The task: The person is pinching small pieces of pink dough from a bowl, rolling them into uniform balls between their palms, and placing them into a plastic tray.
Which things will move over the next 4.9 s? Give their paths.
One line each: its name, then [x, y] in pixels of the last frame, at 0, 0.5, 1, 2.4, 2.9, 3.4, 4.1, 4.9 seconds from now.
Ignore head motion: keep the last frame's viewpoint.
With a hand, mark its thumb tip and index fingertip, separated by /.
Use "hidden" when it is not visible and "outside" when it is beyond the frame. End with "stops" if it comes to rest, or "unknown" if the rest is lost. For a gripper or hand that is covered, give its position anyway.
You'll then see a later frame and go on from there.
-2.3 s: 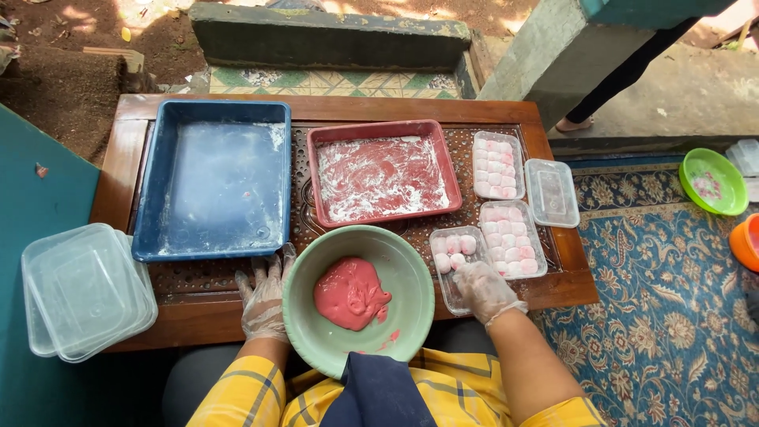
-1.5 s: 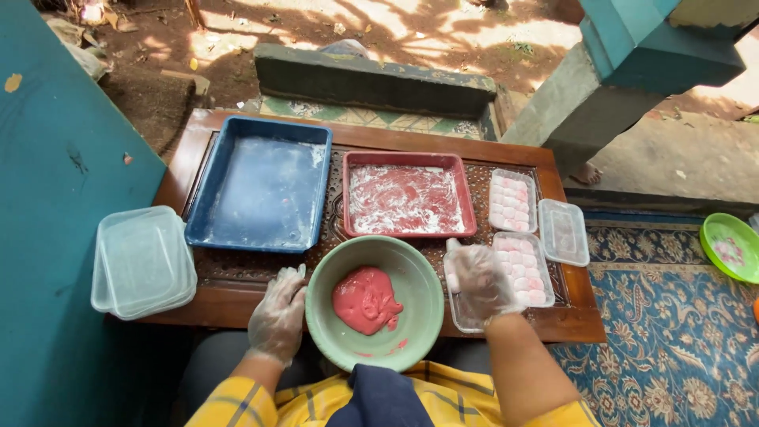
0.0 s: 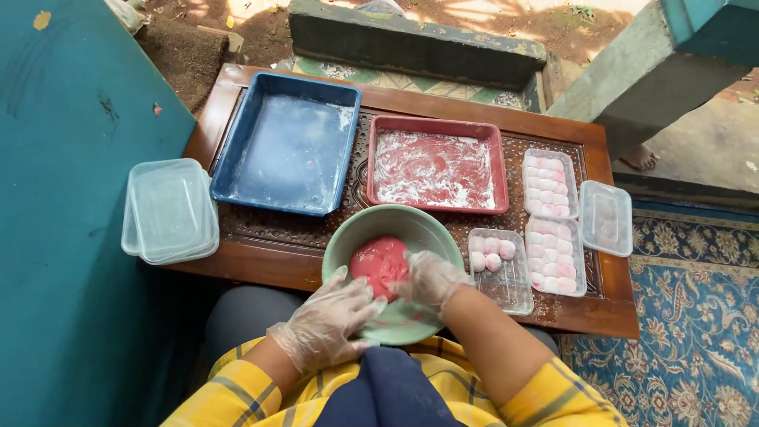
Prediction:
small piece of pink dough: hidden hidden hidden [402, 294] [441, 252] [407, 257] [404, 285] [396, 291]
left hand: [370, 347]/[383, 300] [377, 290]/[369, 282] [417, 254]/[419, 247] [398, 291]/[400, 284] [391, 282]/[386, 279] [407, 264]/[399, 257] [396, 274]/[401, 281] [395, 294]/[401, 289]
right hand: [388, 284]/[409, 261] [401, 279]/[397, 268] [403, 254]/[401, 247] [403, 297]/[398, 297] [497, 256]/[437, 237] [421, 278]/[414, 257] [396, 296]/[403, 244] [395, 290]/[396, 267]

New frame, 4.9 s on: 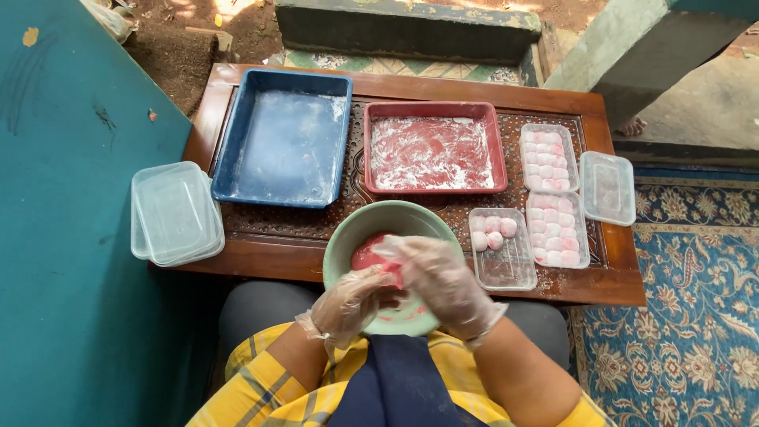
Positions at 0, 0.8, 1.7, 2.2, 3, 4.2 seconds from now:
small piece of pink dough: [393, 274] [395, 270] [406, 267] [392, 277] [397, 275] [411, 276]
left hand: [393, 276]/[398, 271] [403, 269]/[406, 281] [376, 260]/[395, 282] [398, 272]/[400, 280] [370, 252]/[393, 273] [376, 275]/[369, 288]
right hand: [391, 273]/[391, 251] [407, 269]/[400, 257] [404, 263]/[396, 240] [384, 297]/[382, 240] [420, 275]/[413, 249] [432, 284]/[427, 265]

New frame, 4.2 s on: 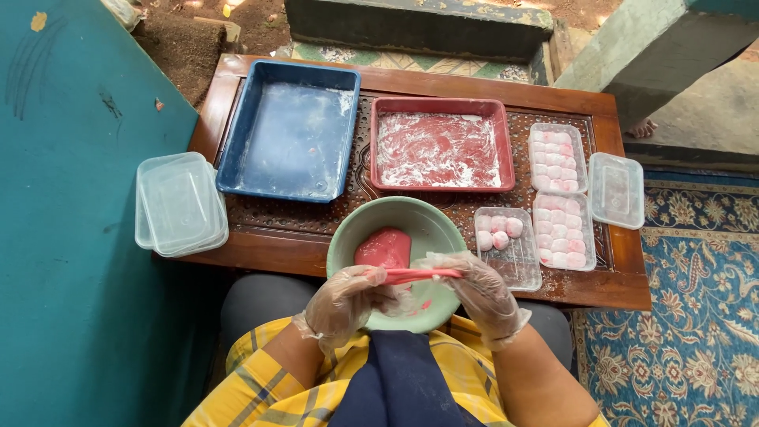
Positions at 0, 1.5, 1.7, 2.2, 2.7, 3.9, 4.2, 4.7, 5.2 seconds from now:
small piece of pink dough: [417, 274] [408, 278] [392, 279] [399, 286] [417, 281] [409, 289] [423, 283] [385, 282] [399, 292]
left hand: [383, 272]/[375, 285] [376, 262]/[382, 284] [384, 259]/[411, 283] [408, 267]/[415, 273] [397, 276]/[408, 280] [410, 294]/[420, 297] [397, 281]/[402, 300] [390, 277]/[407, 273] [410, 301]/[404, 308]
right hand: [438, 283]/[434, 263] [436, 279]/[434, 269] [405, 289]/[401, 272] [392, 302]/[390, 265] [436, 289]/[429, 275] [411, 296]/[413, 291] [458, 287]/[453, 277] [407, 307]/[404, 250] [396, 295]/[392, 287]

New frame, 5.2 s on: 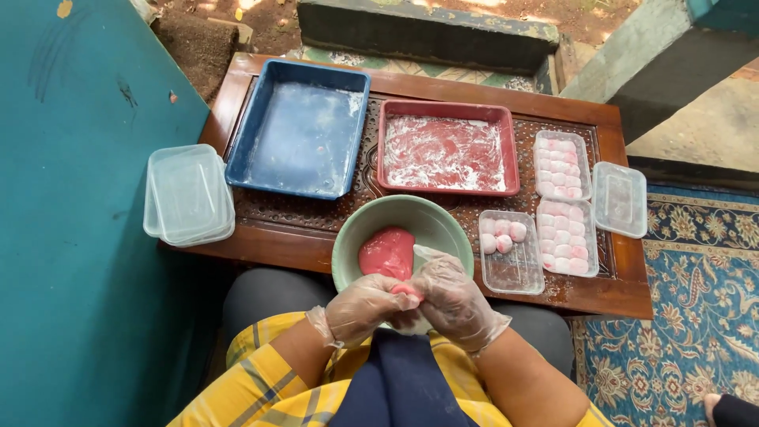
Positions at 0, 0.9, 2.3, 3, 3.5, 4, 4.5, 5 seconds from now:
small piece of pink dough: [406, 291] [400, 272] [399, 280] [420, 288] [414, 282] [422, 276] [417, 281] hidden
left hand: [417, 300]/[411, 306] [415, 280]/[417, 277] [409, 270]/[414, 270] [404, 278]/[400, 292] [393, 249]/[436, 272] [376, 226]/[418, 225] [400, 231]/[419, 218] [369, 225]/[417, 215]
right hand: [403, 293]/[399, 285] [415, 305]/[410, 252] [401, 307]/[409, 249] [439, 293]/[432, 284] [411, 286]/[410, 280] [437, 270]/[432, 249] [402, 261]/[398, 199] [384, 290]/[378, 239]

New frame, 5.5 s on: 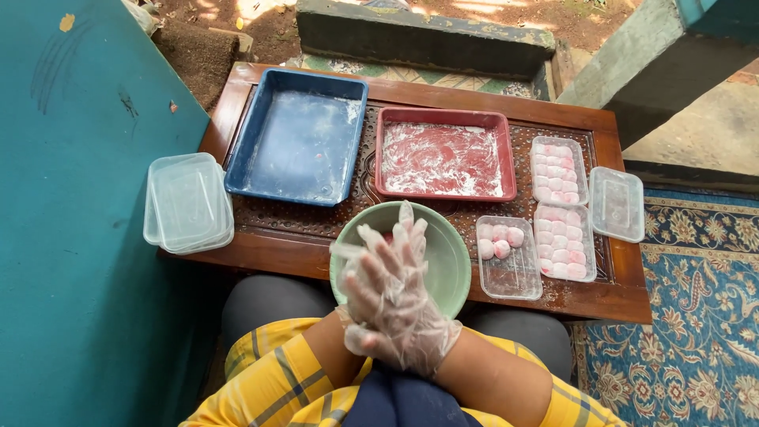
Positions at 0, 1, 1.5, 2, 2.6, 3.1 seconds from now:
left hand: [351, 309]/[350, 246] [357, 228]/[420, 199] [377, 250]/[413, 219] [399, 250]/[403, 210] [369, 231]/[424, 233] [381, 236]/[412, 211]
right hand: [357, 328]/[351, 276] [403, 278]/[407, 224] [376, 340]/[346, 269] [411, 247]/[409, 200] [412, 272]/[405, 225] [369, 337]/[341, 272]

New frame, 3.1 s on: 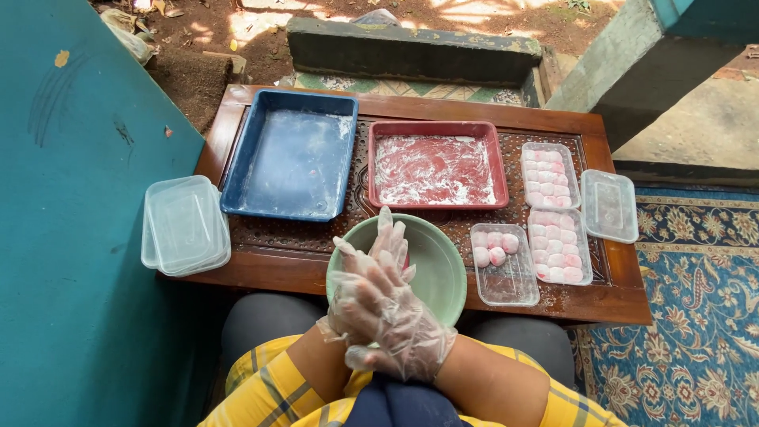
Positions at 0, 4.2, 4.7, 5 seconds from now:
left hand: [370, 249]/[402, 223] [372, 285]/[387, 243] [368, 228]/[366, 206] [331, 230]/[328, 197]
right hand: [359, 350]/[330, 287] [421, 293]/[420, 232] [395, 239]/[382, 203] [399, 246]/[393, 255]

